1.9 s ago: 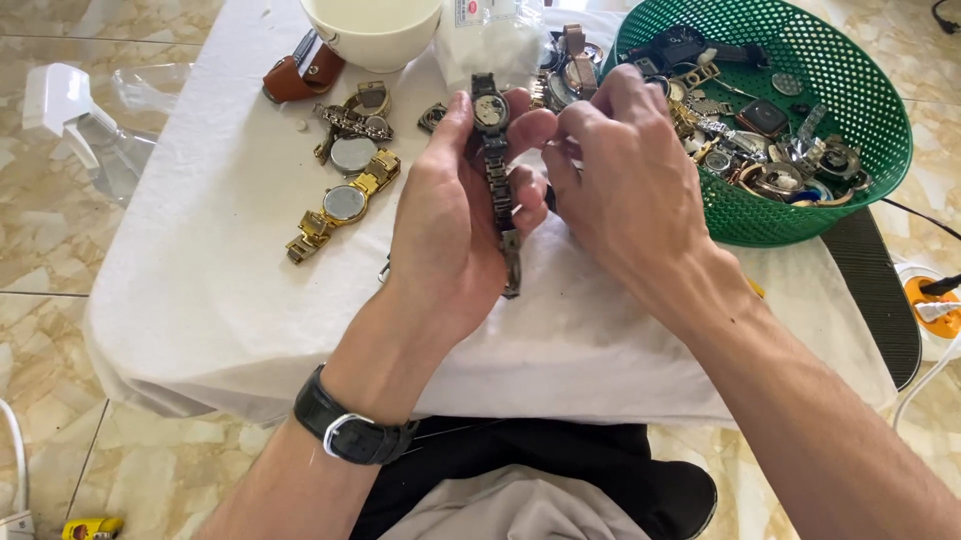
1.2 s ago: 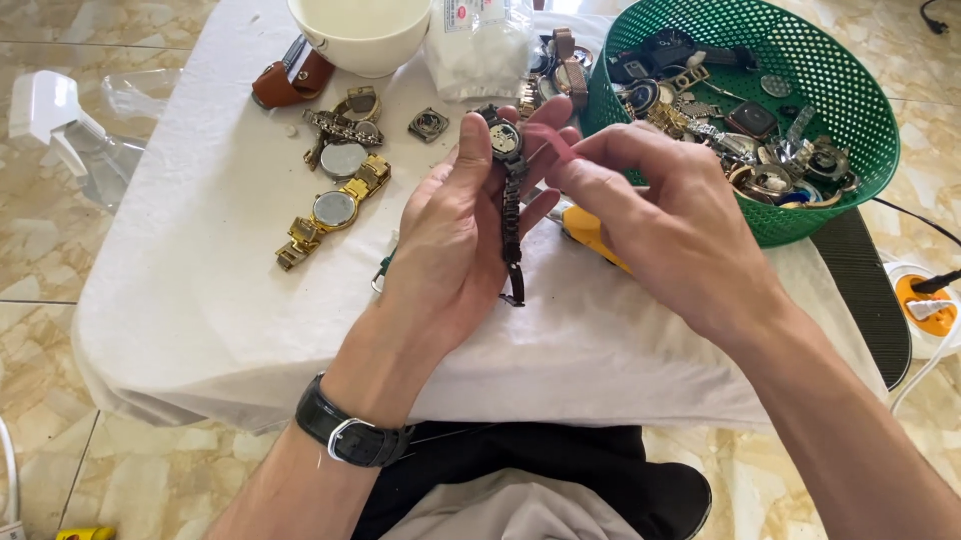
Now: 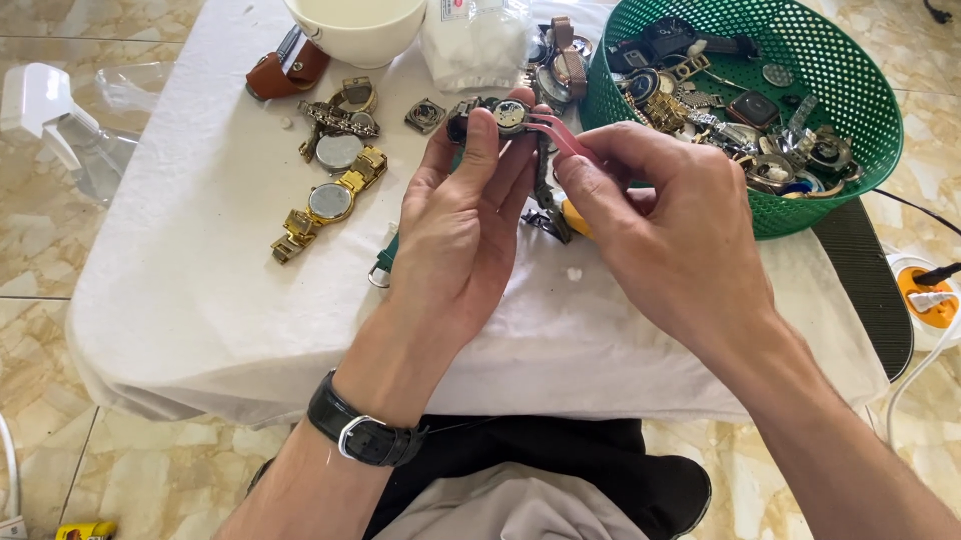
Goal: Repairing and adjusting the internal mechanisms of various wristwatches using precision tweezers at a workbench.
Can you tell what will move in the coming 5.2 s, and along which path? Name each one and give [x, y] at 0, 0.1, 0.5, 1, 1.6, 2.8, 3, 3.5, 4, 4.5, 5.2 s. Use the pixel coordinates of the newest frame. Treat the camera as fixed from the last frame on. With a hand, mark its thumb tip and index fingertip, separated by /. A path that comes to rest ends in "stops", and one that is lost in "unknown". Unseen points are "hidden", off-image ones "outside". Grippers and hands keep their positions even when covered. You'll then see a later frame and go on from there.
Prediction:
dark metal-link watch: [510, 118] [514, 121] [517, 128] [521, 137] [521, 142] [520, 156] [524, 158] [524, 154] [519, 154] [529, 156] [532, 164]
pink tweezers: [571, 144] [571, 147] [594, 168] [583, 161] [571, 155] [577, 167] [583, 168] [598, 182] [576, 172] [589, 176] [581, 179]
left hand: [485, 123]/[472, 114] [489, 129]/[481, 113] [497, 136]/[479, 112] [506, 144]/[485, 119] [512, 144]/[483, 120] [512, 159]/[488, 129] [513, 158]/[491, 131] [516, 156]/[494, 128] [508, 156]/[489, 127] [514, 152]/[495, 130] [519, 160]/[503, 138]
right hand: [561, 157]/[548, 168] [567, 161]/[554, 170] [575, 165]/[571, 169] [580, 167]/[570, 175] [585, 163]/[590, 211] [585, 183]/[574, 180] [587, 185]/[574, 184] [582, 189]/[569, 199] [581, 187]/[568, 182] [583, 187]/[580, 178] [587, 203]/[568, 218]

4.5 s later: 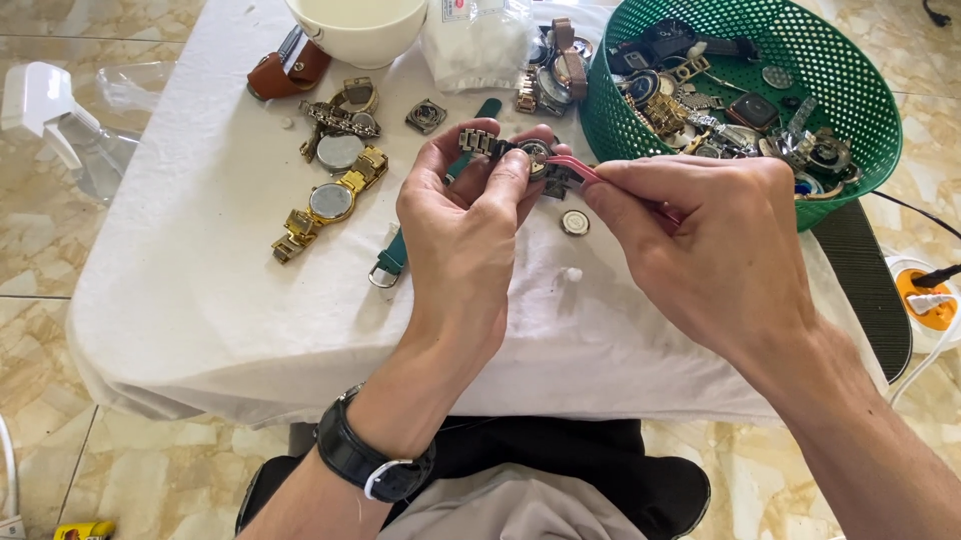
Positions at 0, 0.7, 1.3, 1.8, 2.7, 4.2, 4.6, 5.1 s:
dark metal-link watch: [532, 158] [534, 165] [535, 168] [528, 175] [585, 200] [485, 147] [515, 160] [521, 169]
pink tweezers: [592, 177] [585, 181] [583, 182] [582, 179] [529, 128] [543, 270] stops
round silver watch case back: [575, 222] [575, 222] [575, 222] [575, 222] [575, 222] [575, 222] [558, 229] [519, 170]
left hand: [516, 153]/[498, 131] [521, 161]/[506, 140] [522, 166]/[504, 142] [513, 169]/[496, 151] [584, 213]/[555, 174] [468, 146]/[451, 136] [500, 156]/[495, 149] [499, 181]/[495, 141]
right hand: [585, 189]/[582, 180] [590, 205]/[570, 219] [582, 202]/[572, 212] [581, 203]/[567, 210] [498, 136]/[508, 155] [585, 226]/[585, 206] [571, 241]/[572, 221] [545, 163]/[525, 151]

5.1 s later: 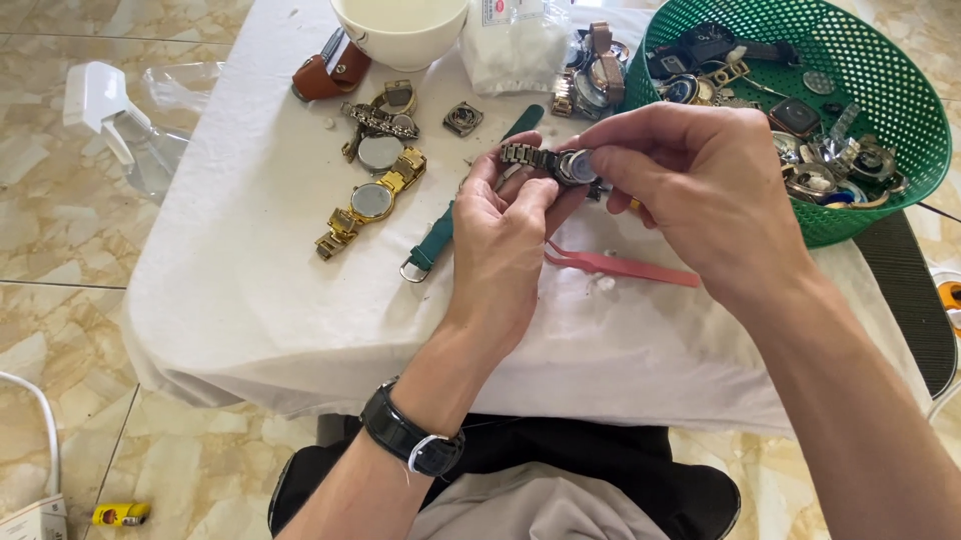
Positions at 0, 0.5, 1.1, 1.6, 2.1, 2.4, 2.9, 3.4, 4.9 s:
dark metal-link watch: [568, 166] [563, 164] [562, 166] [563, 158] [562, 148] [567, 153] [583, 139] [590, 156] [586, 162]
round silver watch case back: [581, 166] [570, 163] [567, 166] [569, 160] [565, 150] [573, 147] [587, 142] hidden [587, 165]
left hand: [547, 179]/[541, 138] [561, 185]/[538, 140] [561, 168]/[541, 141] [563, 167]/[552, 119] [556, 163]/[544, 114] [560, 182]/[552, 114] [555, 179]/[565, 125] [586, 163]/[593, 144] [578, 165]/[584, 145]
right hand: [596, 160]/[576, 148] [584, 153]/[574, 141] [587, 157]/[588, 147] [577, 175]/[578, 150] [580, 164]/[573, 142] [582, 166]/[577, 155] [597, 148]/[602, 157] [598, 165]/[595, 163] [592, 174]/[599, 183]

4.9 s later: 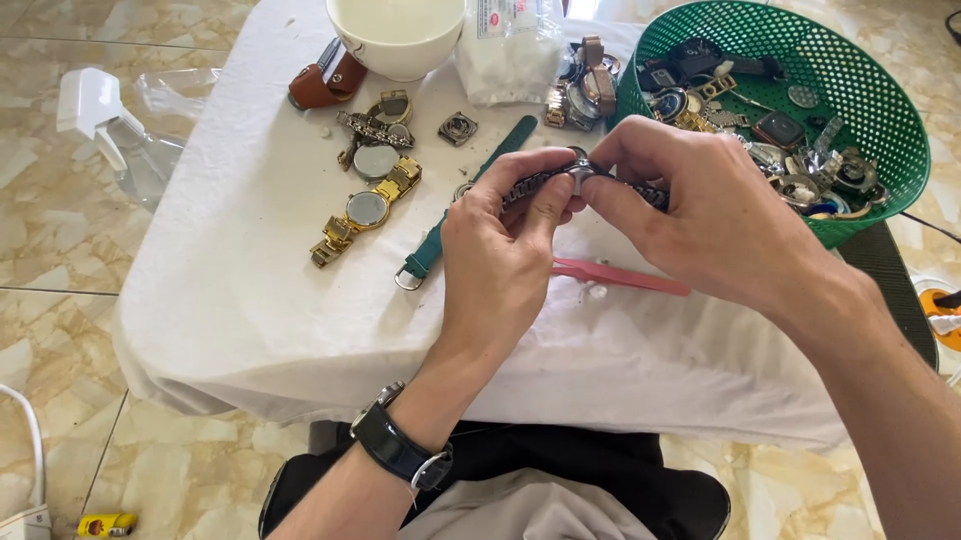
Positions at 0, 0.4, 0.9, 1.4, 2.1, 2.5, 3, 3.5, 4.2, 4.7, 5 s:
dark metal-link watch: [578, 174] [589, 184] [594, 170] [581, 135] [588, 175] [593, 191] [603, 104] [602, 114] [591, 121] [599, 115] [599, 159]
round silver watch case back: [580, 177] hidden hidden hidden hidden hidden [604, 102] hidden hidden hidden hidden
left hand: [570, 177]/[577, 158] [595, 201]/[599, 157] [642, 238]/[582, 126] [648, 134]/[655, 136] [559, 50]/[623, 126] [572, 61]/[636, 151] [573, 91]/[616, 113] [576, 90]/[599, 78] [573, 99]/[600, 88] [563, 88]/[613, 122] [626, 39]/[637, 78]
right hand: [585, 185]/[591, 194] [618, 189]/[611, 227] [623, 183]/[659, 221] [588, 140]/[587, 193] [569, 161]/[545, 169] [585, 177]/[583, 207] [617, 73]/[601, 152] [649, 68]/[623, 122] [588, 139]/[608, 124] [591, 115]/[627, 155] [586, 149]/[604, 177]

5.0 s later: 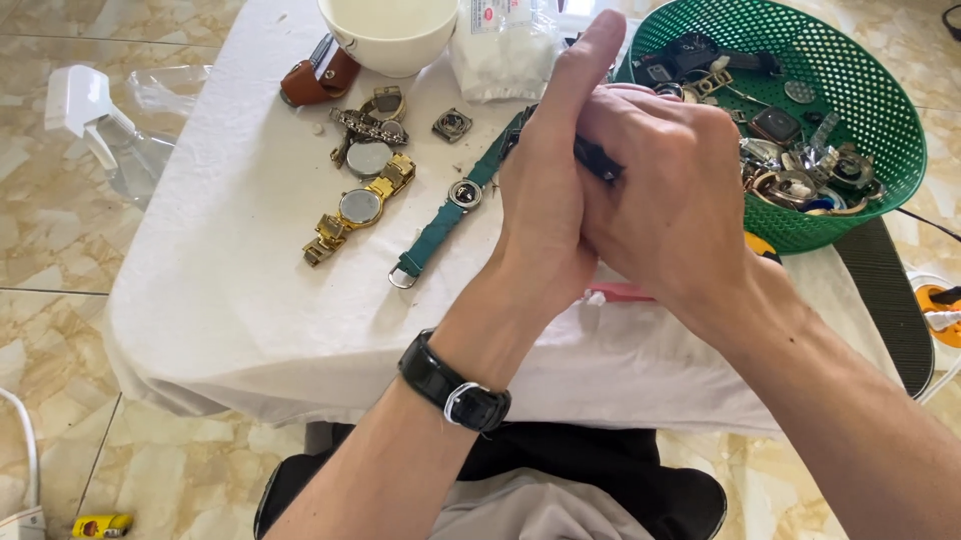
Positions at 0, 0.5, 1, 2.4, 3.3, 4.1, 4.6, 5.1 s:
dark metal-link watch: [590, 154] [592, 183] [599, 194] [603, 78] [578, 79] [565, 78] stops
left hand: [615, 32]/[627, 71] [624, 74]/[637, 128] [633, 97]/[637, 140] [540, 59]/[563, 65] [580, 117]/[579, 63] [584, 121]/[607, 86] [488, 200]/[470, 156] [466, 215]/[437, 157]
right hand: [578, 144]/[595, 172] [580, 172]/[597, 201] [580, 176]/[598, 201] [630, 72]/[631, 85] [588, 1]/[568, 55] [625, 104]/[614, 106] [609, 197]/[607, 164] [569, 259]/[570, 258]

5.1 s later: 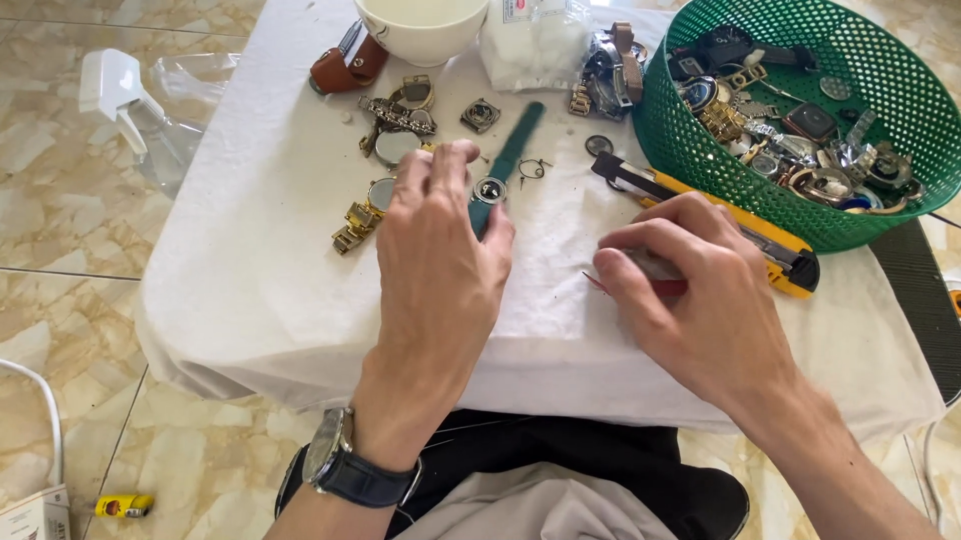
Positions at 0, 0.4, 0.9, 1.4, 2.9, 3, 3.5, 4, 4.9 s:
pink tweezers: [661, 287] [647, 226] [562, 176] [533, 142] [469, 151] [469, 150] [520, 155] [560, 190] [562, 213]
gold metal-link watch: [380, 197] [380, 197] [380, 197] [380, 197] [339, 192] stops
tiny button battery: hidden hidden hidden hidden [427, 148] [427, 148] [469, 143] [507, 176] [496, 191]
left hand: [500, 208]/[474, 150] [529, 183]/[524, 167] [524, 150]/[511, 145] [486, 175]/[439, 143] [494, 216]/[458, 190] [497, 218]/[459, 191] [513, 224]/[464, 198] [514, 217]/[470, 195] [513, 211]/[469, 182]
right hand: [606, 255]/[605, 254] [600, 219]/[607, 213] [533, 175]/[513, 133] [524, 163]/[527, 141] [473, 153]/[474, 151] [473, 152]/[472, 150] [515, 162]/[524, 161] [555, 200]/[565, 196] [540, 210]/[548, 205]

